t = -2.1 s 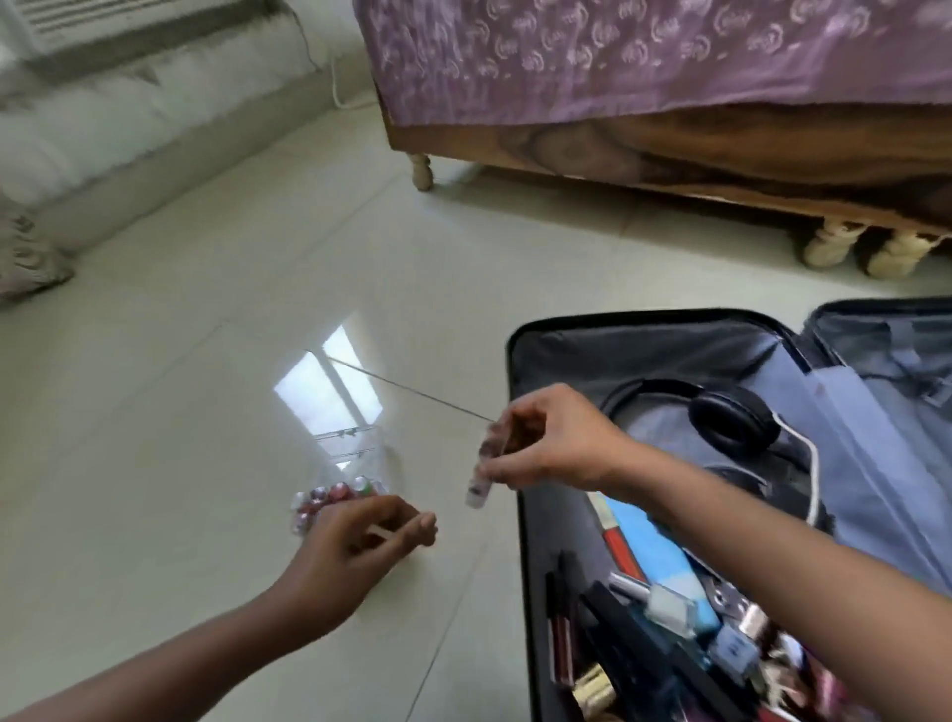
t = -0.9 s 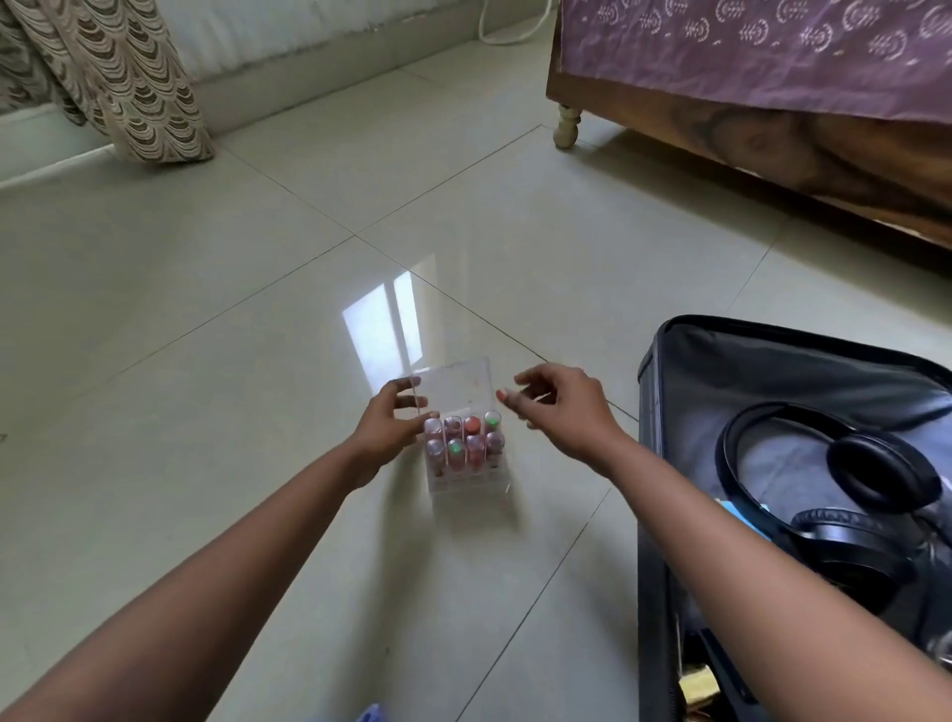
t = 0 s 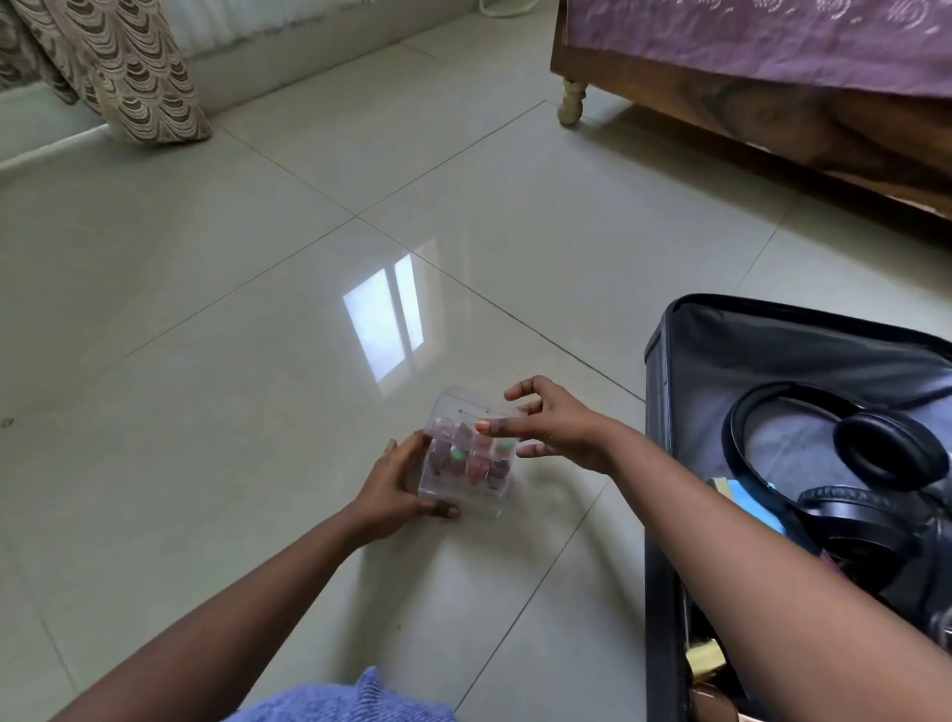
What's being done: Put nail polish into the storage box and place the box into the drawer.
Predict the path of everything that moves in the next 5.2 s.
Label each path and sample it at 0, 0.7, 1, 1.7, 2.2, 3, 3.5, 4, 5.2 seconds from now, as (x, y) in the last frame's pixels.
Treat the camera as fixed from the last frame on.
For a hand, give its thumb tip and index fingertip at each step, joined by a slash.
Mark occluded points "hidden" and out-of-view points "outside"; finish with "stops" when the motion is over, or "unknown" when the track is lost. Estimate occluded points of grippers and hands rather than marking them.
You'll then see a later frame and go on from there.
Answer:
clear plastic storage box: (469, 457) (801, 53) outside (941, 76) outside hidden hidden hidden hidden
left hand: (466, 516)/(450, 432) (688, 176)/(759, 68) outside/(911, 12) (900, 111)/(821, 124) (753, 120)/(789, 110) unknown
right hand: (481, 428)/(500, 401) outside/(830, 12) outside (857, 201)/(938, 32) outside unknown

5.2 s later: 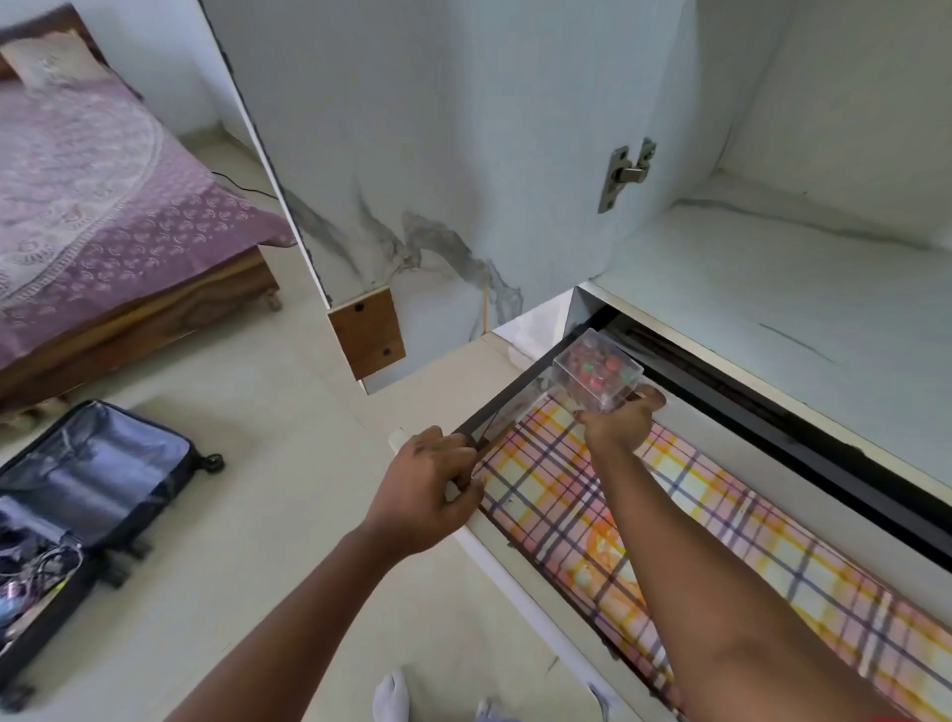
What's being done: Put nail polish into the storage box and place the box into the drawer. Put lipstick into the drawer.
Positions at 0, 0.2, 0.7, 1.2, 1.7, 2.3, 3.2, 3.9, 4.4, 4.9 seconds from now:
clear plastic storage box: (597, 372) (594, 374) (505, 394) hidden hidden hidden hidden hidden hidden hidden
red lipstick with gold cap: outside outside outside outside outside outside outside outside outside (43, 565)
pink lipstick with dark cap: hidden hidden hidden hidden hidden outside outside outside outside (37, 572)
left hand: (490, 473)/(468, 490) (490, 473)/(470, 489) (252, 444)/(275, 446) outside outside outside outside outside outside outside
right hand: (577, 415)/(633, 394) (577, 417)/(620, 405) (374, 415)/(381, 415) outside outside outside outside outside outside (31, 577)/(30, 575)

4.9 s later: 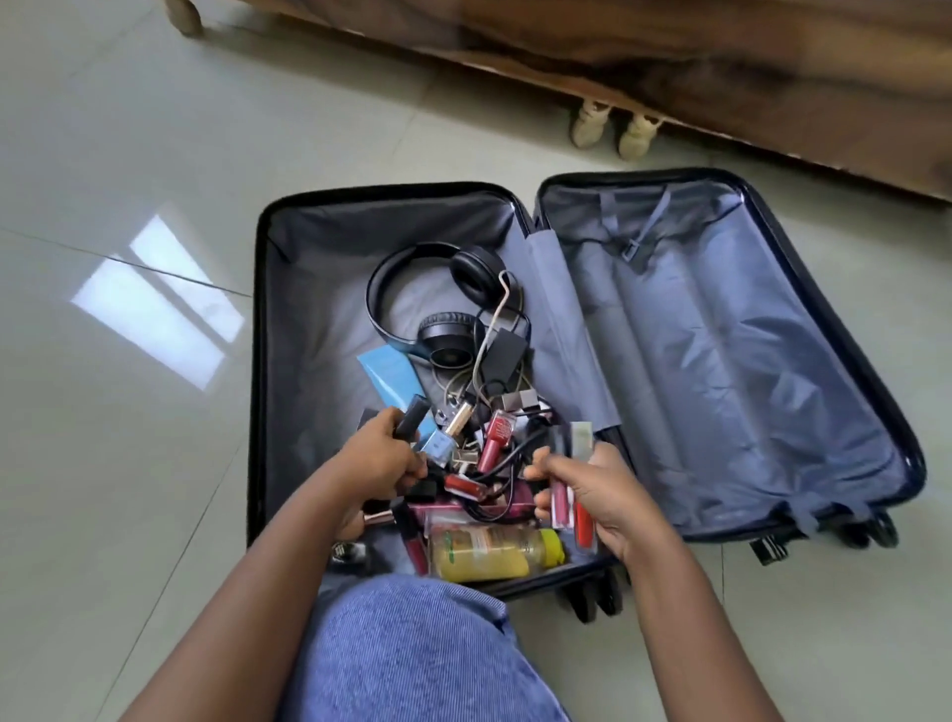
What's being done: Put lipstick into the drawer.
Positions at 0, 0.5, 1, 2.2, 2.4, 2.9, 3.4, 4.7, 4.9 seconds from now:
red lipstick with gold cap: (583, 488) (505, 406) (506, 383) (548, 368) (545, 375) (507, 377) (503, 477) hidden hidden
maroon lipstick with black cap: (412, 417) (396, 432) (392, 418) (377, 463) (361, 461) (350, 458) (356, 456) (271, 458) (256, 463)
plum lipstick with black cap: (370, 420) (371, 424) (371, 419) (389, 459) (371, 446) (368, 438) hidden hidden hidden
nude lipstick with gold cap: hidden hidden hidden (412, 465) (386, 481) (376, 480) (368, 470) (294, 474) (279, 476)
pink lipstick with dark cap: (559, 484) (495, 414) (490, 391) (535, 378) (536, 382) (502, 389) (500, 490) (431, 426) (351, 431)
pink carton: (473, 514) (473, 514) (473, 514) (473, 514) (473, 514) (473, 514) (473, 514) (385, 463) (438, 454)
red nail polish bottle: (494, 441) (488, 451) (460, 384) (422, 342) stops
left hand: (422, 460)/(417, 447) (414, 453)/(393, 465) (413, 430)/(397, 449) (429, 449)/(430, 449) (422, 476)/(415, 467) (405, 464)/(395, 464) (388, 489)/(342, 476) (315, 476)/(306, 481) (299, 482)/(295, 486)
right hand: (531, 468)/(535, 464) (481, 433)/(514, 430) (468, 424)/(486, 414) (517, 412)/(533, 398) (523, 412)/(534, 400) (498, 412)/(513, 390) (494, 494)/(506, 491) (420, 433)/(431, 424) (375, 439)/(372, 426)

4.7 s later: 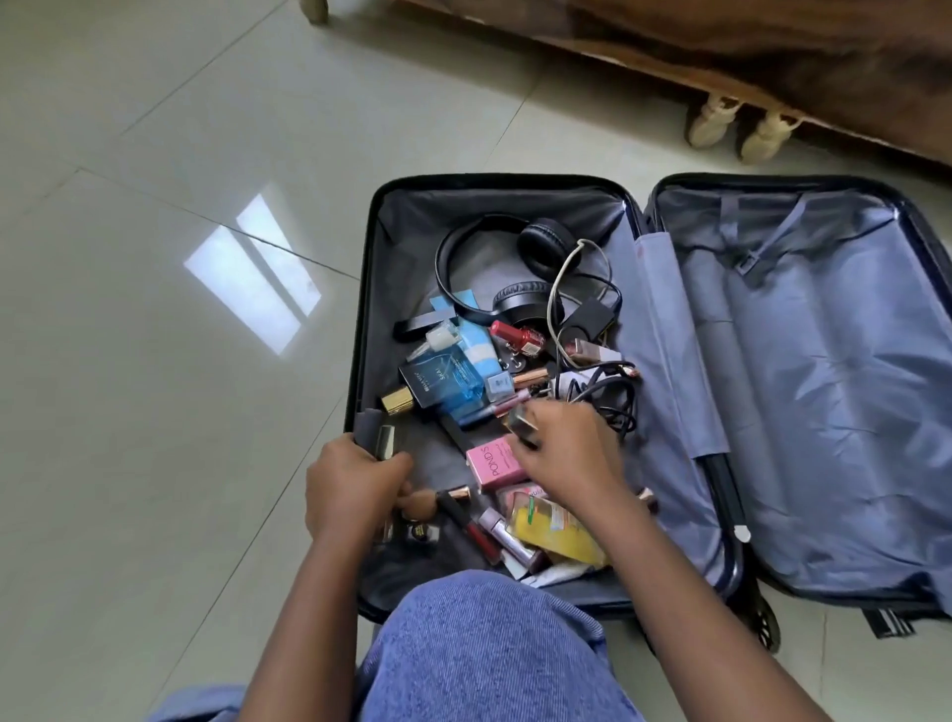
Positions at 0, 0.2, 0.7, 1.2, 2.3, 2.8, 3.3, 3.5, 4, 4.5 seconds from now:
red lipstick with gold cap: hidden hidden hidden hidden (732, 555) (598, 476) (633, 482) (649, 485) (694, 493) (735, 477)
maroon lipstick with black cap: (366, 435) (352, 438) (345, 437) (374, 439) (507, 464) (424, 444) (422, 444) (422, 444) (521, 441) (483, 416)
nude lipstick with gold cap: (385, 454) (372, 454) (368, 473) (396, 454) hidden hidden hidden (408, 476) (508, 458) hidden
pink lipstick with dark cap: (522, 426) (436, 418) (506, 439) hidden (706, 546) (584, 487) (620, 487) (636, 487) (681, 486) (721, 448)
long lipstick with black cap: (455, 435) (454, 439) (453, 450) hidden (709, 505) (568, 487) (457, 479) (520, 474) (717, 458) (724, 426)
bright red lipstick with black cap: (470, 529) (470, 529) (470, 529) (470, 529) (470, 529) (470, 529) (470, 529) (522, 512) (677, 462) (696, 471)
yellow bottle with yellow cap: (556, 530) (556, 530) (556, 530) (556, 530) (562, 498) (493, 500) stops
pink carton: (497, 462) (561, 462) stops
white charger with black cable: (598, 393) (598, 393) (598, 393) (598, 393) (598, 393) (598, 393) (598, 393) (598, 393) (598, 393) (580, 360)
left hand: (405, 459)/(395, 462) (389, 463)/(385, 466) (389, 459)/(380, 458) (422, 458)/(402, 458) (513, 501)/(484, 463) (449, 482)/(416, 461) (430, 443)/(416, 426) (389, 488)/(383, 478) (514, 453)/(520, 425) (543, 389)/(542, 372)
right hand: (510, 431)/(521, 424) (459, 430)/(456, 417) (447, 443)/(462, 429) (492, 404)/(488, 396) (690, 528)/(671, 485) (569, 527)/(575, 496) (467, 510)/(469, 485) (448, 502)/(437, 487) (665, 436)/(690, 435) (667, 435)/(684, 446)

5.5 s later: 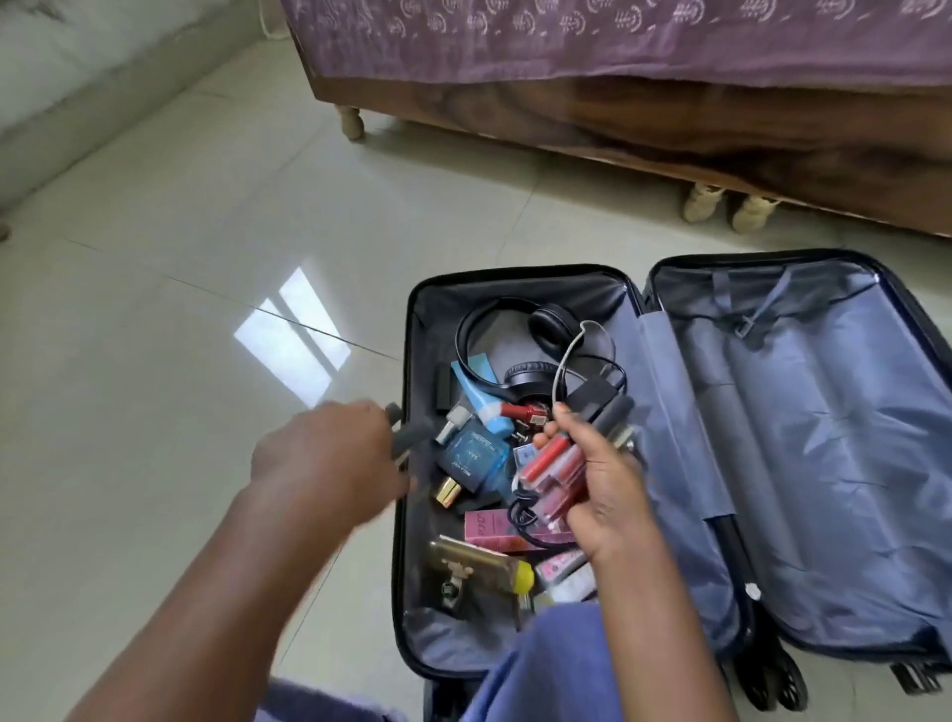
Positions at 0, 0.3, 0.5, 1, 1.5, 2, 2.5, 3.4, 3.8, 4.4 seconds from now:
red lipstick with gold cap: (583, 484) (549, 584) (646, 690) hidden hidden hidden hidden hidden hidden hidden
maroon lipstick with black cap: (412, 436) (421, 525) (430, 606) hidden hidden hidden hidden hidden hidden hidden
pink lipstick with dark cap: (580, 454) (556, 548) (643, 596) hidden hidden hidden hidden hidden hidden hidden
long lipstick with black cap: (595, 432) (589, 524) (674, 538) hidden hidden hidden hidden hidden hidden hidden
bright red lipstick with black cap: (555, 448) (493, 506) (578, 522) hidden hidden hidden hidden hidden hidden hidden
left hand: (419, 478)/(386, 458) (426, 560)/(407, 527) (483, 669)/(420, 649) unknown
right hand: (555, 420)/(559, 427) (517, 484)/(517, 500) (575, 469)/(572, 489) unknown

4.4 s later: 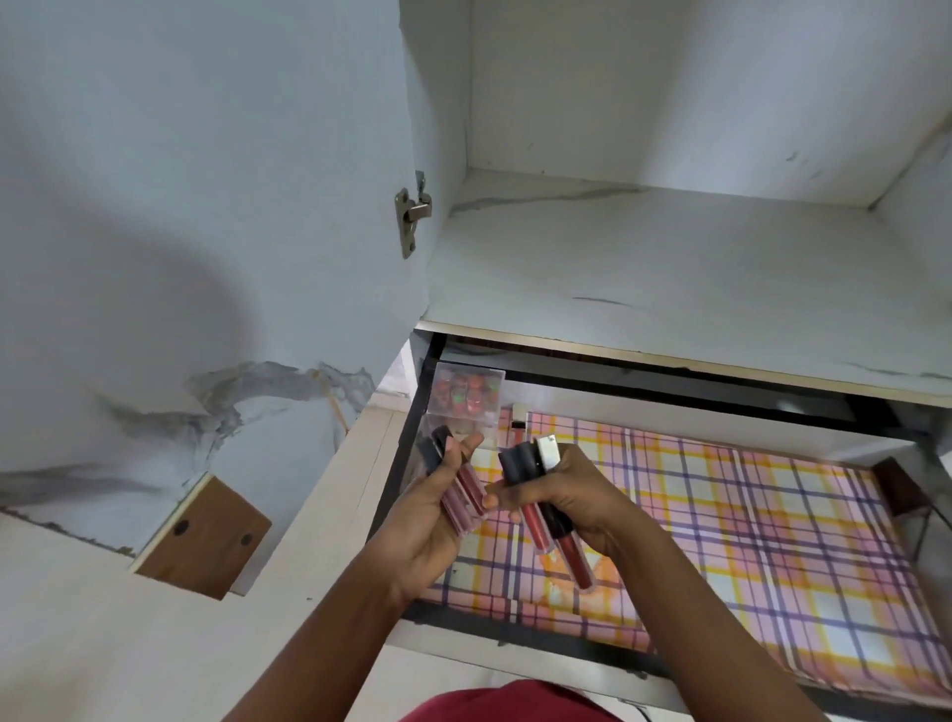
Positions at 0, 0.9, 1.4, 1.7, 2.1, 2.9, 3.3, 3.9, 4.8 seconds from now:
red lipstick with gold cap: (550, 459) (580, 438) (588, 448) (594, 429) (582, 424) (655, 444) (598, 427) (596, 426) (602, 449)
maroon lipstick with black cap: (460, 470) (530, 437) stops
plum lipstick with black cap: (446, 488) (455, 491) (519, 459) (560, 441) (541, 439) stops
long lipstick with black cap: (567, 543) (569, 496) (598, 527) (593, 493) (573, 484) (582, 491) (568, 452) (549, 441) (549, 441)
bright red lipstick with black cap: (528, 503) (552, 462) (564, 487) (577, 454) (561, 449) (626, 463) (582, 453) (577, 447) (561, 443)
left hand: (463, 446)/(492, 439) (458, 483)/(472, 481) (514, 458)/(513, 447) (465, 463)/(456, 450) (450, 476)/(451, 473) (475, 489)/(475, 492) (472, 491)/(470, 495) (469, 494)/(466, 499) (493, 474)/(489, 465)
right hand: (493, 509)/(502, 488) (527, 458)/(543, 451) (531, 488)/(546, 466) (554, 458)/(575, 449) (543, 439)/(566, 435) (611, 439)/(633, 451) (568, 439)/(587, 438) (565, 421)/(586, 432) (585, 428)/(585, 432)

